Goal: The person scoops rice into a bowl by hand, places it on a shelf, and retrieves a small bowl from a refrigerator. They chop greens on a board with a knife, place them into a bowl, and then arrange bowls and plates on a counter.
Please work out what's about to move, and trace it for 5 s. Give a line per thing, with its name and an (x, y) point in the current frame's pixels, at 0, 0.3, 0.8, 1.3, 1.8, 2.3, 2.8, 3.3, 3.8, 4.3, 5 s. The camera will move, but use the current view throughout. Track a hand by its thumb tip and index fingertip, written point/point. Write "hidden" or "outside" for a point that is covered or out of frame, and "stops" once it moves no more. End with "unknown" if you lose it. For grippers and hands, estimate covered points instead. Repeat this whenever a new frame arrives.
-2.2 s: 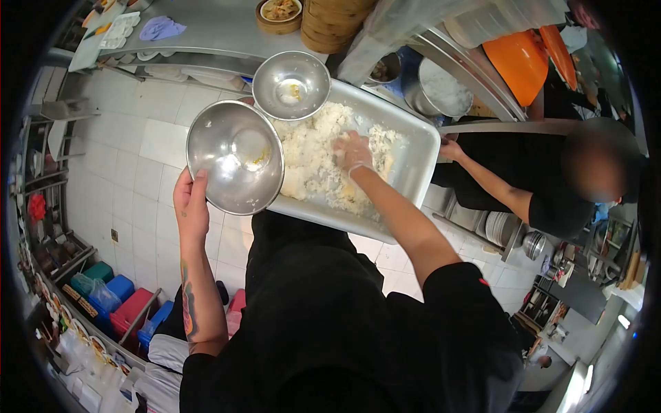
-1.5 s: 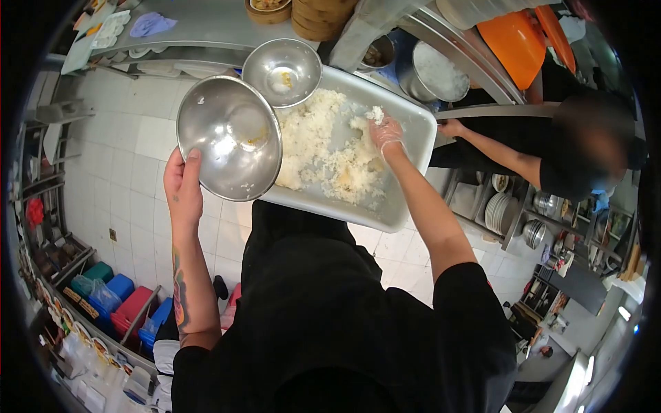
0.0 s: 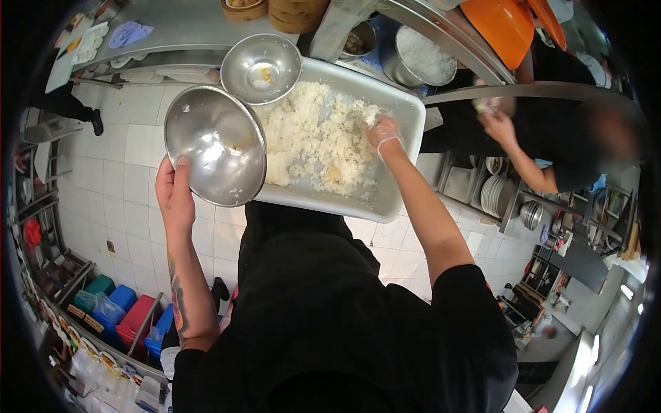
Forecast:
stainless steel bowl: (215, 146) (216, 152) (210, 159) (208, 169) (201, 181) (216, 165) (208, 185) (202, 176) (185, 165) (182, 176) (310, 172)
left hand: (182, 154)/(191, 143) (187, 162)/(193, 150) (179, 166)/(189, 160) (179, 177)/(186, 163) (173, 189)/(180, 176) (183, 173)/(192, 162) (175, 192)/(183, 182) (173, 184)/(181, 174) (157, 178)/(166, 167) (154, 188)/(161, 175) (277, 158)/(271, 160)
right hand: (365, 122)/(379, 107) (324, 177)/(332, 143) (361, 127)/(369, 117) (308, 133)/(310, 105) (314, 146)/(314, 131) (345, 146)/(343, 123) (332, 140)/(343, 125) (326, 140)/(320, 138) (270, 149)/(273, 121) (293, 128)/(304, 116) (337, 175)/(326, 153)

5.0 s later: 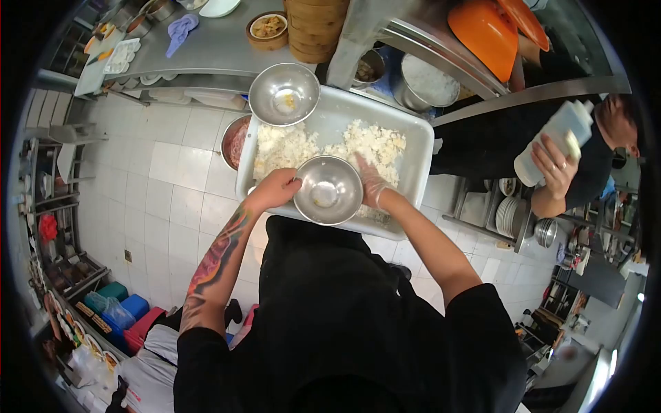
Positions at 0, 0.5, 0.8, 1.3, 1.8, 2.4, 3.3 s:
stainless steel bowl: (327, 190) (303, 195) (266, 177) (273, 170) (216, 157) (230, 183) (224, 180)
left hand: (297, 176)/(292, 178) (277, 187)/(274, 190) (232, 172)/(227, 177) (244, 168)/(238, 171) (190, 170)/(196, 168) (202, 192)/(208, 186) (196, 190)/(204, 185)
right hand: (353, 195)/(343, 174) (363, 209)/(353, 197) (371, 177)/(368, 172) (369, 186)/(349, 171) (349, 177)/(340, 161) (338, 157)/(342, 150) (345, 140)/(361, 147)

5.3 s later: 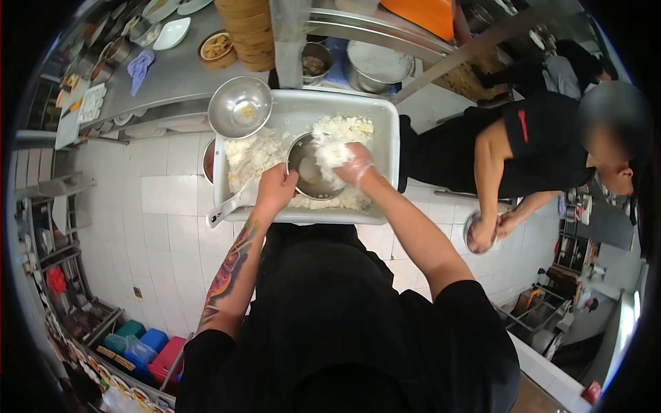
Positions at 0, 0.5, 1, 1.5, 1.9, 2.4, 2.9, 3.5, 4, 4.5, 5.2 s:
stainless steel bowl: (315, 166) (312, 166) (290, 163) (321, 163) (324, 166) (312, 163) (290, 165) (307, 161) (313, 124) outside outside
left hand: (295, 171)/(288, 180) (293, 175)/(291, 183) (272, 178)/(274, 178) (301, 173)/(304, 174) (308, 177)/(310, 180) (291, 170)/(294, 171) (264, 179)/(268, 178) (281, 172)/(286, 173) (272, 137)/(281, 132) outside outside
right hand: (330, 159)/(330, 152) (325, 186)/(314, 151) (346, 186)/(340, 163) (326, 171)/(322, 145) (340, 165)/(325, 147) (341, 170)/(331, 147) (350, 164)/(345, 154) (323, 161)/(327, 133) (429, 66)/(434, 39) (364, 26)/outside (432, 190)/(426, 184)

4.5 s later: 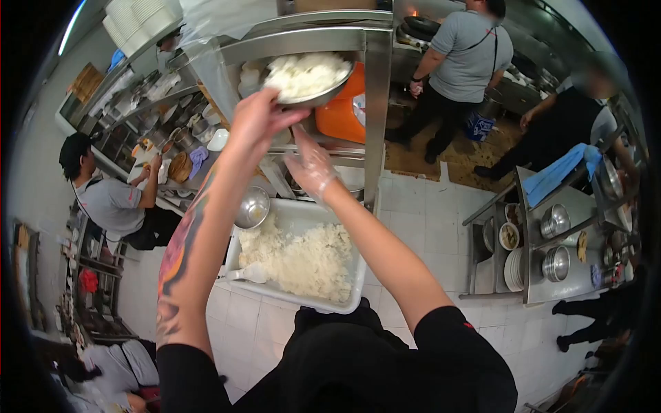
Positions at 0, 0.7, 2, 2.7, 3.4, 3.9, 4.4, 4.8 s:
stainless steel bowl: (307, 81) (337, 68) (298, 103) (286, 252) (292, 264) (482, 323) (565, 290) hidden
stainless steel bowl: (251, 208) (251, 208) (251, 208) (251, 208) (251, 208) (239, 203) (264, 243) (268, 259)
left hand: (278, 86)/(290, 88) (308, 64)/(317, 81) (260, 115)/(269, 119) (269, 261)/(266, 266) (242, 228)/(244, 229) (221, 209)/(216, 198) (263, 255)/(264, 251) (259, 276)/(265, 277)
right hand: (286, 155)/(294, 128) (397, 284)/(396, 280) (335, 248)/(337, 237) (300, 249)/(300, 232) (312, 269)/(317, 269) (485, 341)/(485, 345) (566, 296)/(565, 299) (527, 302)/(524, 298)

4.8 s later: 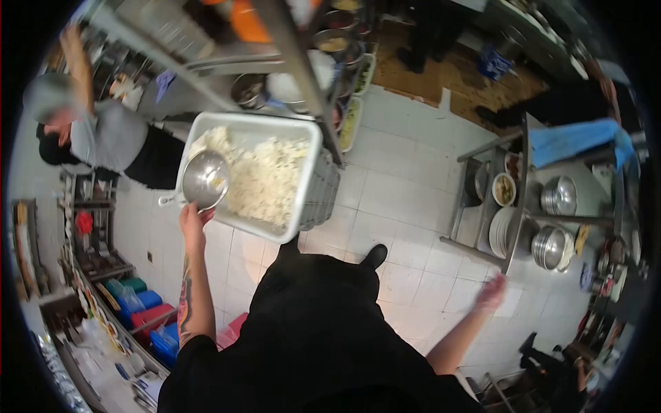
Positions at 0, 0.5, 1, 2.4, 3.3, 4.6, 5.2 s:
stainless steel bowl: (206, 180) (234, 180) (226, 166) (232, 179) (203, 115) outside (186, 175)
left hand: (193, 199)/(200, 199) (209, 192)/(211, 190) (203, 182)/(207, 180) (212, 189)/(211, 196) (169, 132)/(174, 134) outside (172, 191)/(176, 186)
right hand: (504, 278)/(502, 272) (256, 186)/(271, 167) (258, 207)/(270, 191) (242, 185)/(238, 174) (279, 139)/(269, 127) (254, 177)/(253, 176) (272, 218)/(270, 206)

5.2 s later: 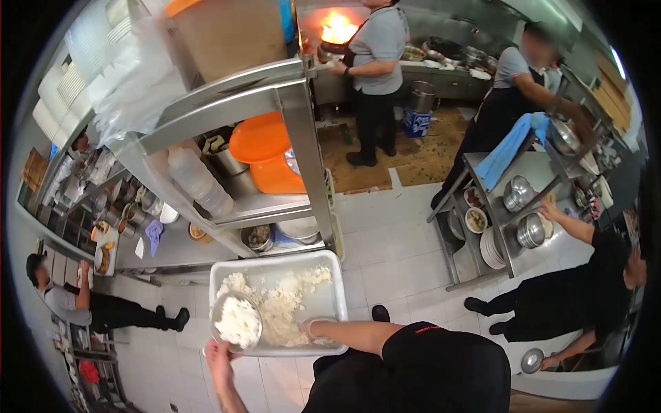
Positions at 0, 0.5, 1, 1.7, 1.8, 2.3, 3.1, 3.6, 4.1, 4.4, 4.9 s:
stainless steel bowl: (237, 321) (276, 328) (274, 324) (273, 110) (274, 113) (274, 113) (207, 273) (251, 342) (262, 333) (286, 317) (287, 316)
left hand: (225, 339)/(226, 334) (265, 339)/(264, 339) (258, 333)/(259, 335) (218, 142)/(218, 146) (216, 146)/(215, 148) (195, 152)/(203, 165) (186, 306)/(187, 300) (246, 357)/(246, 362) (252, 348)/(254, 349) (274, 333)/(273, 336) (278, 331)/(280, 335)
right hand: (311, 339)/(304, 329) (281, 317)/(272, 306) (275, 331)/(259, 317) (382, 265)/(374, 263) (385, 255)/(377, 253) (372, 255)/(365, 255) (300, 304)/(302, 290) (305, 339)/(303, 329) (299, 318)/(297, 310) (273, 332)/(261, 320) (288, 300)/(280, 299)

